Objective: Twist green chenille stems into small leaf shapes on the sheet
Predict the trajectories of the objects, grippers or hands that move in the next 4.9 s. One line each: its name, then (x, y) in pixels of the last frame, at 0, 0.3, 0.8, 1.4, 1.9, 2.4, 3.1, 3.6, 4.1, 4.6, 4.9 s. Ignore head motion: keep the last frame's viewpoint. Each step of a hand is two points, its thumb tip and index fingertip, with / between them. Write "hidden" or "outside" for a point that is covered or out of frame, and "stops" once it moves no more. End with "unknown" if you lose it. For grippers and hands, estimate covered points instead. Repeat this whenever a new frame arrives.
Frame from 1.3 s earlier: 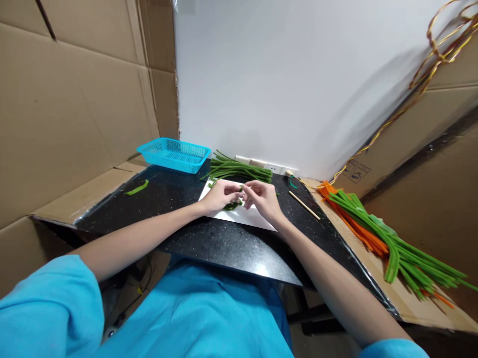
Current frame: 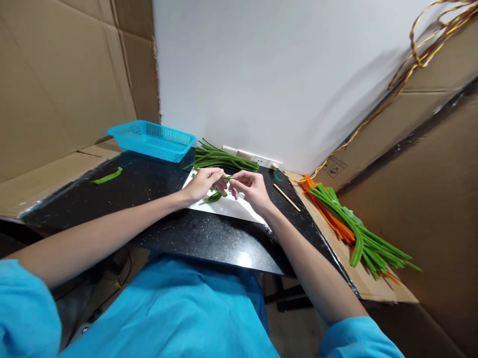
left hand: (228, 169)/(227, 183) (226, 169)/(227, 181) (233, 180)/(227, 178) (221, 166)/(212, 175) (231, 179)/(229, 178) (228, 181)/(229, 182) (228, 182)/(224, 184) (228, 174)/(226, 176) (228, 183)/(226, 174) (226, 182)/(224, 174) (221, 186)/(230, 175)

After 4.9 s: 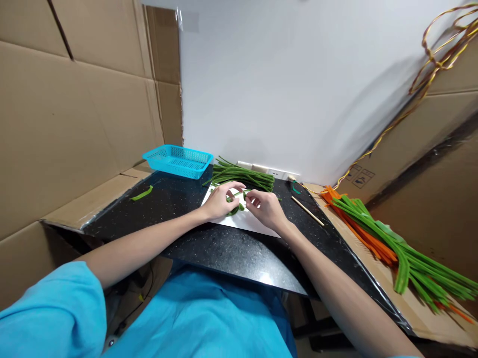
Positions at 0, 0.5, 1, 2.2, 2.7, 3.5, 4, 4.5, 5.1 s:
small green chenille leaf piece: (245, 193) (244, 191) (244, 193) (244, 190) (244, 194) (241, 204) stops
left hand: (238, 201)/(246, 190) (242, 194)/(245, 192) (242, 199)/(240, 204) (242, 185)/(242, 192) (247, 197)/(244, 201) (241, 201)/(241, 203) (242, 194)/(241, 197) (241, 197)/(241, 199) (240, 202)/(241, 204)
right hand: (246, 201)/(244, 204) (248, 191)/(246, 192) (243, 192)/(245, 197) (247, 189)/(247, 196) (242, 194)/(243, 199) stops

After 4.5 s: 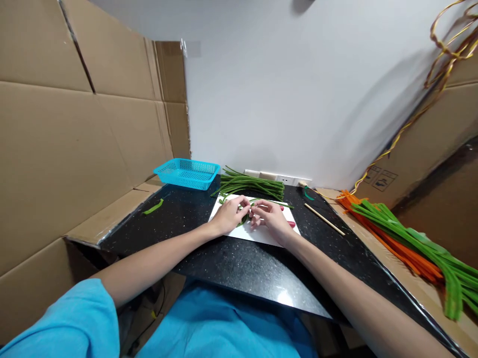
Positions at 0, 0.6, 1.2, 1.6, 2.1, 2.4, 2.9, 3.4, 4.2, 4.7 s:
small green chenille leaf piece: (249, 211) (250, 211) (252, 204) (253, 204) (254, 199) (254, 201) stops
right hand: (248, 207)/(252, 208) (249, 208)/(251, 210) (252, 205)/(252, 206) (252, 205)/(253, 206) (254, 200)/(255, 196) (257, 201)/(255, 199) (252, 208)/(249, 205) (255, 208)/(249, 208) (250, 208)/(247, 208) (253, 205)/(251, 206)

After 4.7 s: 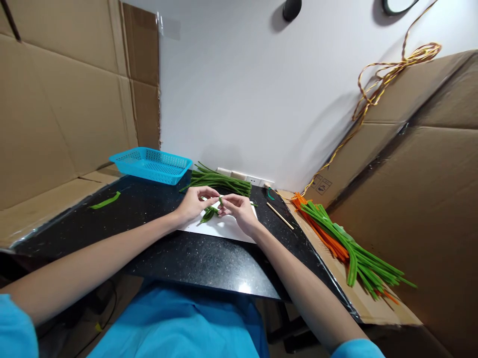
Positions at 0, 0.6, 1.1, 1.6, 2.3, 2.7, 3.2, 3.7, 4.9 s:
small green chenille leaf piece: (221, 200) (222, 199) (222, 198) (222, 200) (190, 197) (190, 197) (190, 197) (190, 197) hidden
long green chenille stem: hidden hidden hidden hidden (224, 197) (225, 197) (224, 198) (224, 198) (226, 183)
left hand: (221, 199)/(220, 198) (220, 199)/(219, 198) (220, 200)/(219, 198) (223, 202)/(222, 202) (195, 185)/(193, 185) (195, 189)/(196, 186) (189, 188)/(195, 187) (187, 189)/(190, 188) (211, 194)/(208, 196)
right hand: (221, 201)/(220, 202) (220, 203)/(221, 199) (220, 202)/(222, 199) (224, 196)/(221, 200) (240, 198)/(240, 204) (241, 199)/(241, 205) (239, 203)/(236, 203) (238, 203)/(235, 202) (243, 194)/(249, 184)

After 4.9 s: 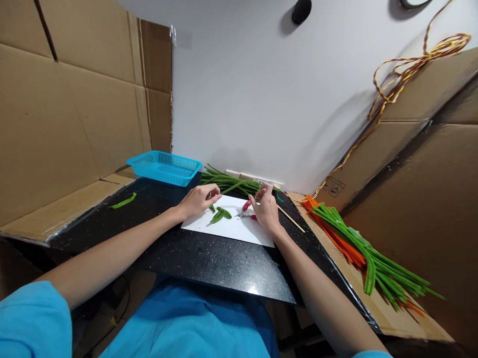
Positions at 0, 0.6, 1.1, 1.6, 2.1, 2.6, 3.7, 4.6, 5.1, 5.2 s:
long green chenille stem: (236, 185) (240, 197) (233, 205) (228, 200) (231, 195) stops
left hand: (221, 195)/(218, 198) (229, 210)/(229, 207) (229, 213)/(233, 179) (220, 204)/(221, 208) (226, 207)/(230, 195) (217, 179)/(224, 191) (226, 192)/(223, 191) stops
right hand: (252, 196)/(258, 186) (254, 191)/(250, 190) (241, 196)/(239, 196) (239, 202)/(234, 195) (247, 192)/(248, 202) (248, 194)/(254, 206) (245, 191)/(255, 209) (244, 192)/(247, 205) (247, 194)/(248, 203) (247, 195)/(249, 203)

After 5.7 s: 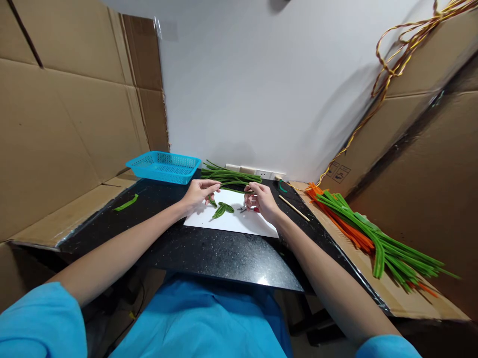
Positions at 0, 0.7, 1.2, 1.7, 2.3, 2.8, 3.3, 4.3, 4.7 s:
right hand: (248, 183)/(247, 191) (243, 189)/(244, 196) (240, 190)/(239, 192) (240, 193)/(238, 192) (232, 203)/(230, 189) (234, 201)/(232, 193) (235, 200)/(239, 204) stops

